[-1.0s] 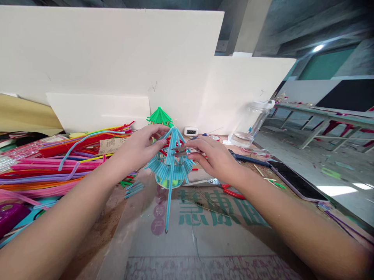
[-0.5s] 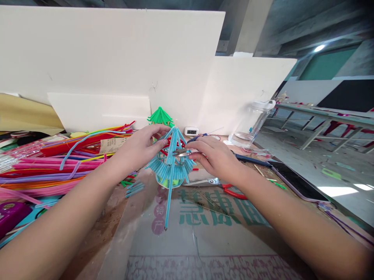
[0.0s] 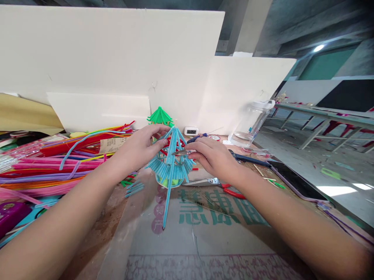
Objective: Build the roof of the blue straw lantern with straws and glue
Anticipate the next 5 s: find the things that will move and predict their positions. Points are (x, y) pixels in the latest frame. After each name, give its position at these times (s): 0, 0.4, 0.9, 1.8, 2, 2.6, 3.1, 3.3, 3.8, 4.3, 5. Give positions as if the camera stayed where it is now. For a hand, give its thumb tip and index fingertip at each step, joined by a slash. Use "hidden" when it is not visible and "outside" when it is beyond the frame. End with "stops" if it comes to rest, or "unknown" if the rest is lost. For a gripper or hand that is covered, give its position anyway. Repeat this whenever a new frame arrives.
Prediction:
right hand: (189, 155)/(185, 151) (190, 155)/(185, 149) (189, 153)/(185, 148) (190, 153)/(186, 149) (194, 151)/(188, 146) (193, 151)/(188, 144) (194, 148)/(190, 142) (194, 147)/(190, 142) (196, 149)/(191, 142) (193, 152)/(187, 146) (196, 153)/(190, 146)

